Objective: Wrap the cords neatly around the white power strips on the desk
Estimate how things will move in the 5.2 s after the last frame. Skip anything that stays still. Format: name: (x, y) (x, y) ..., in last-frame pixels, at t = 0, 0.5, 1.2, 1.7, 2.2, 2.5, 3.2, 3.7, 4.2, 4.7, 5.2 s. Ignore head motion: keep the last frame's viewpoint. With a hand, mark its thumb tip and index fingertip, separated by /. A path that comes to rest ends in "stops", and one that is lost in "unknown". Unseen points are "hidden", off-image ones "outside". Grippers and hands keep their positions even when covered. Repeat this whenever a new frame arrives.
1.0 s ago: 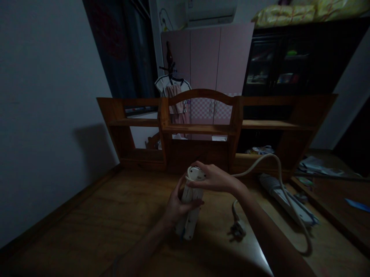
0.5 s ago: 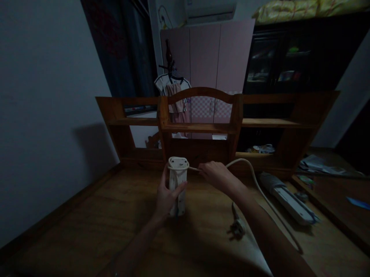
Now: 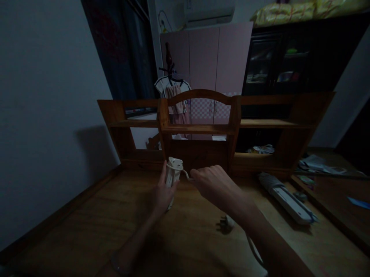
white power strip with cord: (172, 182) (192, 199) (196, 202) (189, 189) (178, 184) (172, 186) (174, 189) (179, 191) stops
left hand: (178, 179)/(165, 163) (193, 203)/(199, 196) (193, 208)/(193, 190) (191, 193)/(183, 174) (185, 183)/(172, 169) (180, 179)/(169, 169) (179, 181)/(173, 177) (186, 185)/(180, 176) (188, 186)/(182, 177) (184, 184)/(183, 182) (182, 183)/(183, 182)
right hand: (198, 179)/(198, 183) (202, 184)/(202, 185) (206, 180)/(201, 181) (202, 168)/(202, 175) (202, 176)/(198, 168) (207, 175)/(198, 169) (228, 154)/(229, 152) (234, 144)/(245, 154) (242, 137)/(248, 149) (229, 147)/(231, 152) (210, 166)/(208, 165)

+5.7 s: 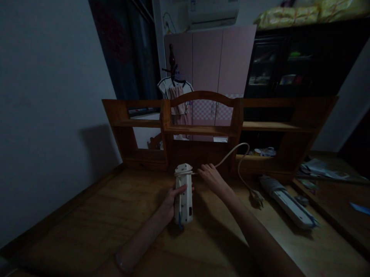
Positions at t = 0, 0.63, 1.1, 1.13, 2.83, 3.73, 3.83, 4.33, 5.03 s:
white power strip with cord: (184, 195) (182, 191) (186, 194) (185, 194) (197, 201) (175, 189) (173, 190) (185, 182) (199, 203)
left hand: (187, 186)/(188, 182) (188, 185)/(182, 177) unknown
right hand: (203, 175)/(198, 173) (202, 175)/(203, 178) (200, 181)/(201, 186) (200, 181)/(201, 187) (211, 177)/(207, 178) (213, 173)/(212, 174) (211, 171)/(212, 173) (202, 182)/(202, 187) (206, 192)/(205, 188)

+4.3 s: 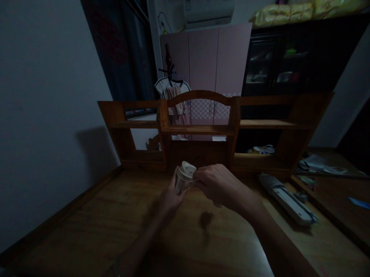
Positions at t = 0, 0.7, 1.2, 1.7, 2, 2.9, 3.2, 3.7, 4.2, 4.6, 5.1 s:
white power strip with cord: (183, 182) (198, 203) (199, 203) (198, 199) (182, 186) (177, 188) (175, 187) (176, 188) stops
left hand: (187, 188)/(180, 171) (193, 211)/(199, 201) (194, 209)/(197, 196) (192, 207)/(193, 192) (190, 188)/(176, 177) (182, 182)/(170, 175) (180, 180)/(167, 174) (181, 181)/(168, 175) stops
right hand: (200, 181)/(200, 186) (204, 192)/(203, 187) (203, 190)/(199, 187) (205, 182)/(202, 183) (204, 173)/(202, 174) (201, 173)/(200, 174) (199, 175)/(198, 177) (200, 174)/(201, 177) (200, 174)/(200, 176) (201, 173)/(201, 176) (202, 171)/(202, 174)

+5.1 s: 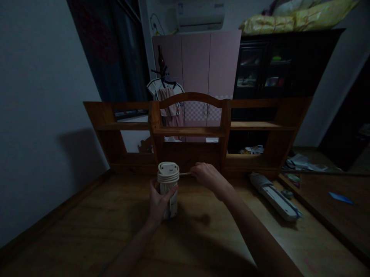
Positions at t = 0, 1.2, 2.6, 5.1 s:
white power strip with cord: (169, 190) (170, 190) (167, 189) (180, 201)
left hand: (175, 185)/(162, 178) (177, 185)/(164, 177) (174, 185)/(160, 175) (179, 201)/(184, 200)
right hand: (194, 173)/(194, 176) (198, 173)/(197, 176) (191, 180)/(190, 183) (193, 203)/(191, 202)

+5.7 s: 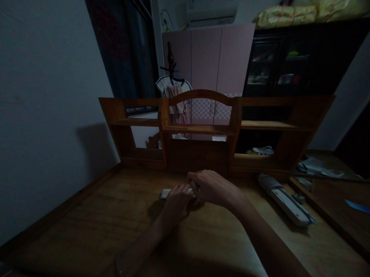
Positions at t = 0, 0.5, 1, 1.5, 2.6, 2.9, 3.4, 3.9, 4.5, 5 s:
white power strip with cord: (186, 195) (190, 195) (194, 198) (194, 198) (184, 190) stops
left hand: (187, 199)/(192, 195) (193, 198)/(198, 193) (191, 200)/(203, 193) (189, 203)/(204, 192) (187, 186)/(185, 179) (187, 186)/(185, 179) (188, 187)/(181, 177) (187, 188)/(181, 180) stops
right hand: (197, 188)/(194, 187) (198, 171)/(201, 172) (197, 175)/(203, 181) (197, 175)/(206, 182) (188, 185)/(186, 166) (187, 181)/(186, 167) (183, 185)/(185, 167) stops

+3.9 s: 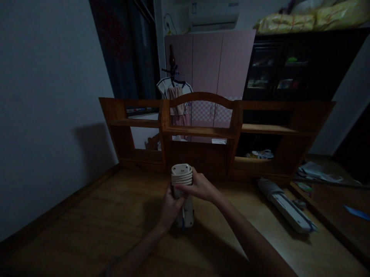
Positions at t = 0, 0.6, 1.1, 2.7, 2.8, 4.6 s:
white power strip with cord: (183, 195) (183, 195) (184, 196) (190, 195) (194, 197) (201, 205)
left hand: (186, 192)/(180, 183) (187, 191)/(180, 182) (187, 191)/(182, 183) (180, 189)/(181, 181) unknown
right hand: (180, 188)/(185, 171) (179, 187)/(186, 172) (180, 188)/(186, 172) (182, 184)/(190, 169) (186, 184)/(191, 171) (190, 191)/(192, 180)

